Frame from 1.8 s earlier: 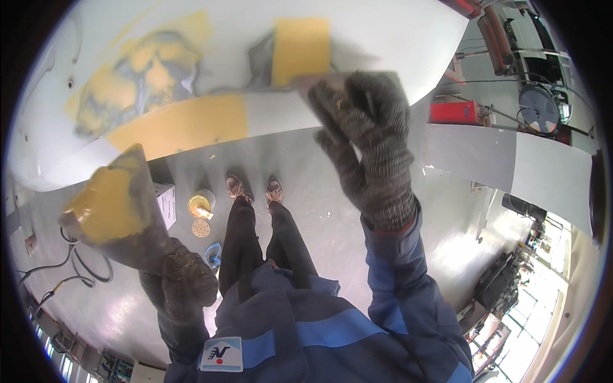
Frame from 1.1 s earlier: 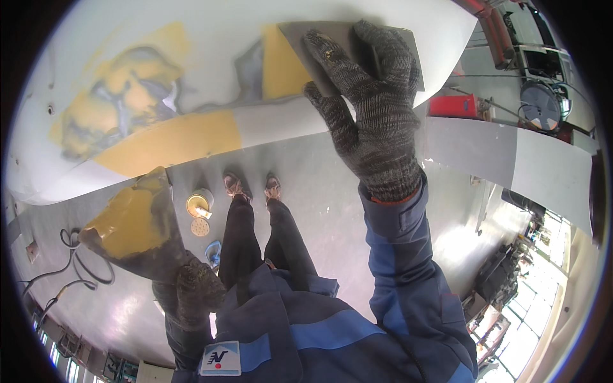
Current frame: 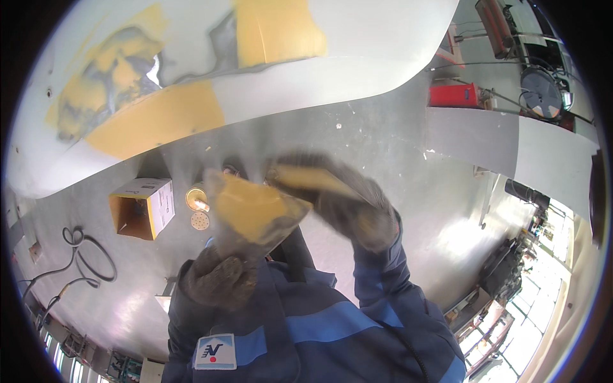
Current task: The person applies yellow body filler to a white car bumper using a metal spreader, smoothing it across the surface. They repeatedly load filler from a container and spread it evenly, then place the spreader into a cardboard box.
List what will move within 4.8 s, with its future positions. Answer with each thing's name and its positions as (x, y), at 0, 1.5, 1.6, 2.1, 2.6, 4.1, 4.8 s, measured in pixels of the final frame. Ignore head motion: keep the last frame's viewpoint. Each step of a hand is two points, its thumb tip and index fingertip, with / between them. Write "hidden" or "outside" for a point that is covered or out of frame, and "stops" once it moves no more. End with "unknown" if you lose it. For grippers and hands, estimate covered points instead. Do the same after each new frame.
triangular metal putty knife: (251, 216) (108, 227) (114, 226) (114, 222) (120, 225) (202, 157) (166, 204)
rectangular metal spreader: (311, 180) (304, 46) (303, 33) (287, 23) (285, 79) (213, 213) (253, 25)
left hand: (237, 262)/(234, 244) (162, 257)/(164, 247) (169, 257)/(169, 246) (159, 253)/(166, 247) (173, 257)/(175, 246) (236, 263)/(231, 224) (200, 253)/(193, 241)
right hand: (317, 228)/(288, 181) (264, 93)/(261, 41) (261, 73)/(249, 29) (249, 65)/(232, 23) (246, 116)/(238, 77) (241, 230)/(215, 215) (261, 39)/(225, 21)

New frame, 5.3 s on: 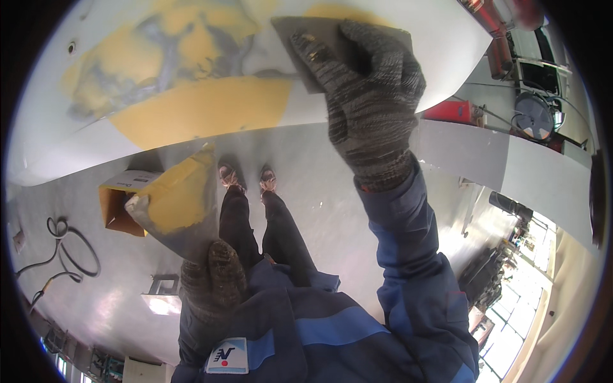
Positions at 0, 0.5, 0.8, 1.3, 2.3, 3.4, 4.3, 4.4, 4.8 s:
triangular metal putty knife: (184, 205) (181, 215) (206, 221) (268, 270) (247, 260) (293, 252) (251, 255) (256, 248) (325, 265)
rectangular metal spreader: (343, 54) (318, 102) (344, 160) (292, 237) (334, 55) hidden (395, 95) (386, 109) (392, 262)
left hand: (219, 262)/(212, 247) (216, 264)/(208, 251) (236, 272)/(235, 251) (252, 304)/(278, 275) (232, 301)/(255, 264) (280, 292)/(296, 282) (245, 297)/(263, 267) (266, 288)/(258, 260) (305, 310)/(319, 303)
right hand: (330, 68)/(310, 42) (302, 106)/(292, 85) (332, 189)/(336, 156) (317, 247)/(294, 226) (334, 70)/(319, 36) (337, 275)/(314, 267) (382, 103)/(379, 80) (379, 122)/(372, 101) (379, 269)/(378, 266)

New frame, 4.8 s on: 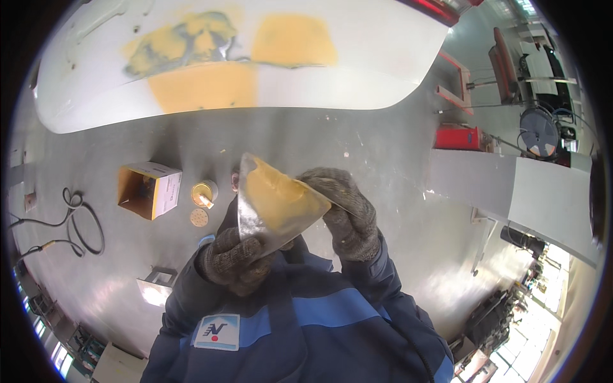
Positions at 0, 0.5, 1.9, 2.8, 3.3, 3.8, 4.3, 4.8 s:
triangular metal putty knife: (274, 205) (206, 179) (72, 129) (89, 120) (92, 120) (94, 125) (97, 120) (102, 123)
rectangular metal spreader: (326, 193) (316, 191) (205, 48) (235, 43) (234, 84) (217, 21) (228, 47) (236, 82)
left hand: (246, 242)/(266, 249) (200, 237)/(205, 214) (102, 167)/(92, 148) (113, 159)/(117, 151) (111, 151)/(114, 156) (112, 156)/(117, 156) (115, 154)/(119, 150) (119, 158)/(123, 166)
right hand: (318, 207)/(304, 185) (321, 193)/(321, 181) (210, 66)/(201, 39) (217, 66)/(222, 37) (222, 107)/(219, 81) (217, 41)/(211, 11) (224, 67)/(219, 34) (224, 105)/(222, 80)

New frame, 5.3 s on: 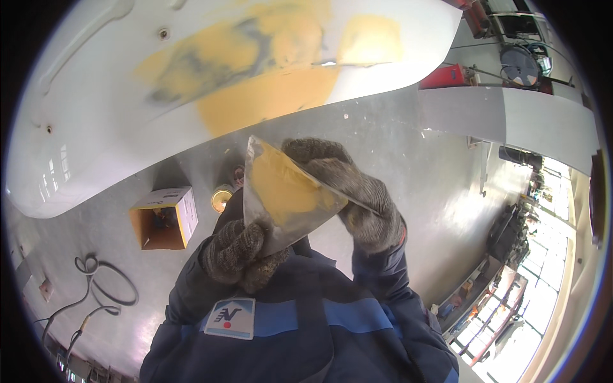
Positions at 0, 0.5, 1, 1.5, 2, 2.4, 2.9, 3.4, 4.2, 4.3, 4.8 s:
triangular metal putty knife: (284, 195) (230, 177) (210, 182) (256, 196) (243, 190) (189, 187) (194, 178) (196, 179) (223, 195) (225, 202) (294, 269)
rectangular metal spreader: (347, 195) (329, 106) (344, 113) (303, 174) (293, 219) (295, 200) (296, 174) (297, 175) (337, 213) (338, 215) (358, 234)
left hand: (265, 225)/(279, 237) (238, 240)/(237, 223) (212, 228)/(222, 232) (246, 244)/(252, 239) (219, 235)/(231, 254) (183, 229)/(196, 251) (183, 222)/(196, 243) (185, 222)/(205, 241) (246, 255)/(241, 235) (248, 256)/(246, 243) (320, 282)/(318, 281)
right hand: (350, 222)/(305, 163) (336, 145)/(337, 112) (345, 144)/(352, 116) (316, 202)/(300, 168) (279, 228)/(269, 204) (303, 205)/(295, 184) (308, 194)/(306, 174) (313, 193)/(306, 174) (340, 189)/(335, 172) (345, 190)/(340, 172) (365, 225)/(348, 212)

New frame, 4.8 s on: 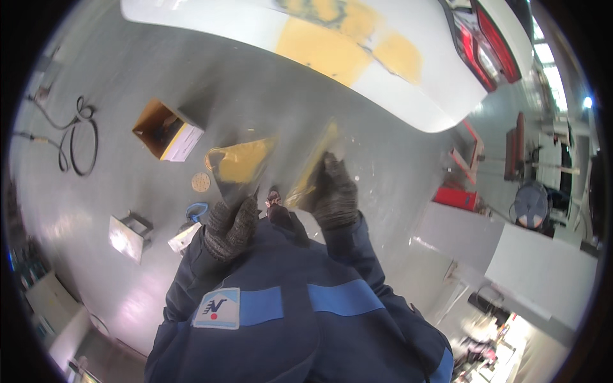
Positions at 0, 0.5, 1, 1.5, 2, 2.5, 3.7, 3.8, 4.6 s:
triangular metal putty knife: (239, 167) (163, 224) outside (87, 258) (45, 203) (61, 143) (73, 132) (81, 133) (151, 123)
rectangular metal spreader: (314, 170) (242, 205) (198, 226) (157, 212) (49, 178) (52, 126) (64, 130) (84, 132) (158, 121)
left hand: (245, 209)/(246, 196) (209, 301)/(205, 274) (181, 366)/(183, 352) (119, 316)/(120, 307) (50, 209)/(54, 205) (70, 163)/(69, 148) (64, 133)/(71, 135) (72, 133)/(78, 133) (138, 135)/(141, 132)
right hand: (326, 157)/(319, 144) (245, 184)/(242, 179) (191, 220)/(197, 211) (147, 203)/(152, 195) (46, 170)/(50, 165) (51, 118)/(57, 112) (65, 129)/(69, 119) (77, 138)/(81, 126) (156, 127)/(159, 122)

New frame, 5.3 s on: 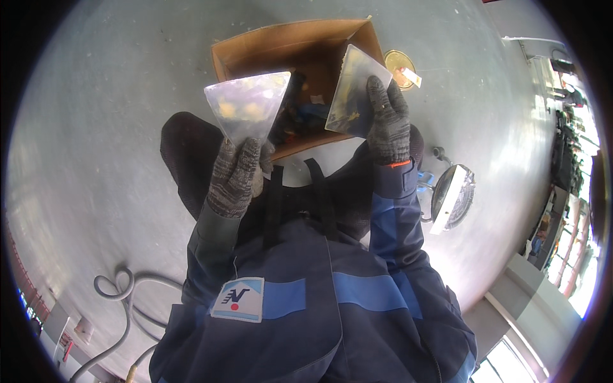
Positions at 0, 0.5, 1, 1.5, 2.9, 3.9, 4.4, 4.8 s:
triangular metal putty knife: (247, 105) (264, 101) (254, 127) (247, 129) (254, 166) (273, 138) (287, 119) (303, 137)
rectangular metal spreader: (356, 92) (331, 119) (343, 129) (367, 126) (413, 136) (381, 163) (408, 128) (389, 121)
left hand: (253, 142)/(261, 141) (281, 162)/(281, 131) (297, 177)/(298, 164) (297, 175)/(295, 148) (304, 195)/(300, 173) (328, 177)/(334, 146) (321, 172)/(324, 154) (338, 176)/(345, 140)
right hand: (373, 84)/(368, 75) (351, 105)/(353, 86) (353, 119)/(390, 93) (369, 117)/(423, 85) (405, 120)/(439, 87) (393, 167)/(442, 101) (431, 127)/(442, 102) (412, 116)/(421, 93)

